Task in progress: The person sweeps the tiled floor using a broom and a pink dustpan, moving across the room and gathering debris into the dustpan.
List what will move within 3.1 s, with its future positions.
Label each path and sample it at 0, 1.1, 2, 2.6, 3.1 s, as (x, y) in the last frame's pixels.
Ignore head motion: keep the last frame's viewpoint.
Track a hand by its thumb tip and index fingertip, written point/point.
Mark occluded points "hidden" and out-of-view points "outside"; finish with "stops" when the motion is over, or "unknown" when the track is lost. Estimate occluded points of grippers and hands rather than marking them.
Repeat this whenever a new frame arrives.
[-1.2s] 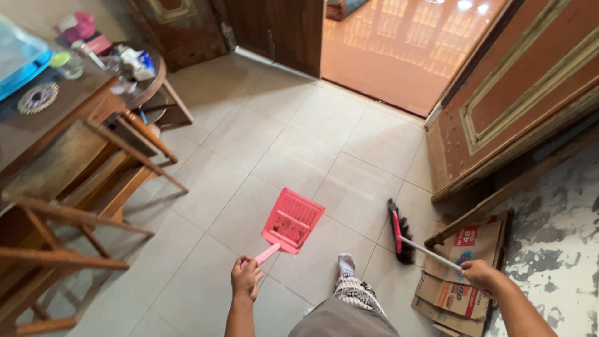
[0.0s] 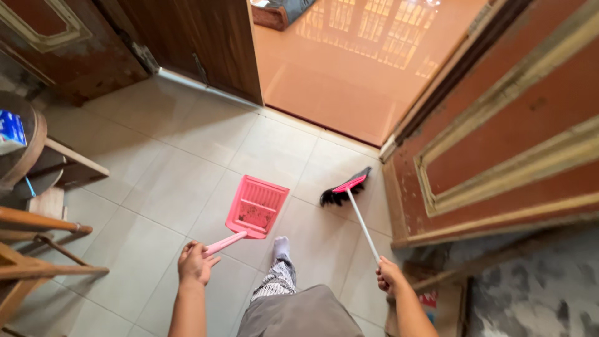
pink dustpan: (256, 208) (273, 187) (268, 188) stops
pink broom with black bristles: (354, 203) (298, 94) (334, 146) (339, 170) (349, 238)
left hand: (204, 243)/(196, 239) (264, 183)/(256, 184) (273, 223)/(260, 213) (271, 295)/(259, 282) (361, 219)/(340, 194)
right hand: (377, 257)/(377, 250) (329, 133)/(325, 124) (369, 191)/(366, 185) (339, 160)/(334, 171) (385, 245)/(385, 239)

